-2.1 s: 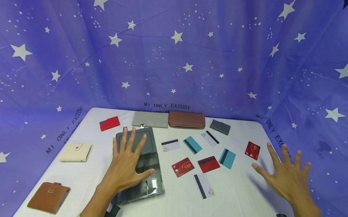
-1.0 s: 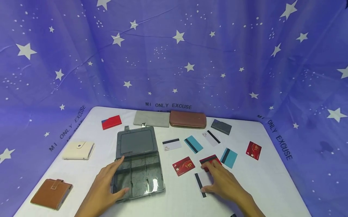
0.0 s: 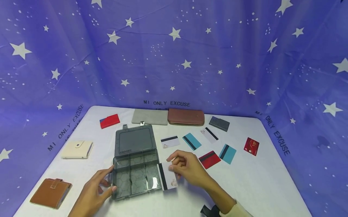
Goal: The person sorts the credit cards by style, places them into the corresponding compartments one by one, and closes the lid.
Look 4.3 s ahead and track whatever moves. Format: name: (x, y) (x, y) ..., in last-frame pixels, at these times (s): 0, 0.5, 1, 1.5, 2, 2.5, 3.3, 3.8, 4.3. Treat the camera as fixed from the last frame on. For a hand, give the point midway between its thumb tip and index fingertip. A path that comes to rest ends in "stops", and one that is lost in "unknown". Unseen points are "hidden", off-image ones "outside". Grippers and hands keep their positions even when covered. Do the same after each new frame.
white card with black stripe: (167, 176) (153, 171) (155, 177) (155, 177) (155, 177) (155, 177) (155, 177) hidden hidden
white card with black stripe: (170, 142) (170, 142) (170, 142) (170, 142) (169, 143) (168, 138) (153, 168) (154, 177) (153, 178)
right hand: (176, 165) (160, 164) (162, 164) (174, 141) (175, 140) (176, 132) (163, 161) (161, 168) (189, 139)

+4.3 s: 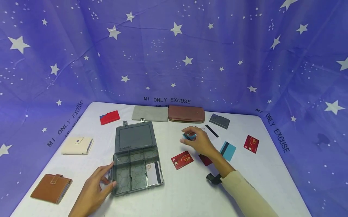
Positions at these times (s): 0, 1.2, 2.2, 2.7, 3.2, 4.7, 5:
white card with black stripe: (210, 132) (205, 130) (181, 134) (154, 161) (153, 174) stops
right hand: (189, 136) (215, 125) (193, 129) (165, 153) (161, 161) (251, 138) (260, 141)

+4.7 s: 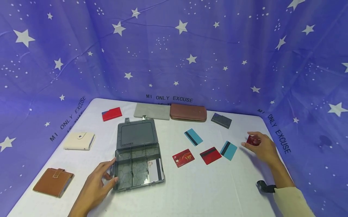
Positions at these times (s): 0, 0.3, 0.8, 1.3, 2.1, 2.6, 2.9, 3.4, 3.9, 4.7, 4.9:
red VIP card: (253, 142) (253, 144) (251, 141) (219, 137) (164, 155) (144, 165) (142, 173) stops
red VIP card: (183, 158) (183, 158) (183, 158) (183, 158) (183, 158) (183, 158) (183, 158) (183, 158) (184, 156) (182, 152) (179, 148)
right hand: (252, 138) (262, 141) (260, 134) (230, 131) (171, 149) (150, 159) (148, 165) (153, 162) (181, 158) (185, 149) (183, 142)

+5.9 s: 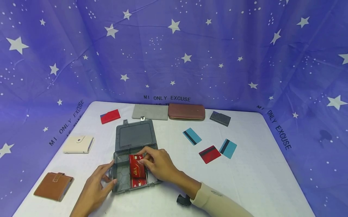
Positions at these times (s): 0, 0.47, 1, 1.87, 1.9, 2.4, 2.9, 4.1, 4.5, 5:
red VIP card: (137, 166) (139, 175) (139, 175) (139, 175) (139, 175) (139, 175) (139, 175) hidden hidden hidden
red card with black stripe: (210, 154) (210, 154) (210, 154) (208, 155) (208, 155) (190, 164) (161, 161) (139, 175) stops
right hand: (146, 159) (147, 169) (163, 161) (213, 157) (212, 157) (194, 155) (171, 153) (148, 166) (161, 156) (196, 146)

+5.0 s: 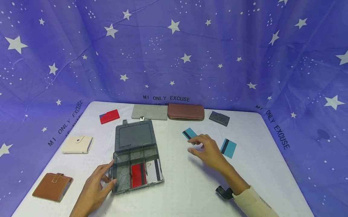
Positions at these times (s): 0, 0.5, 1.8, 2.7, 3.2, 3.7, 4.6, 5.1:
blue card with black stripe: (228, 148) (228, 148) (203, 156) (136, 171) (123, 177) stops
right hand: (196, 146) (224, 145) (208, 149) (144, 162) (135, 162) (159, 145) (198, 134) (197, 137)

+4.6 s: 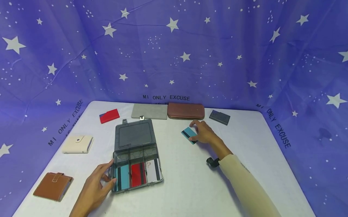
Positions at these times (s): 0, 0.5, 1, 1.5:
blue card with black stripe: (190, 135) (186, 137) (166, 139) (133, 169)
right hand: (198, 133) (197, 136) (176, 135) (145, 161)

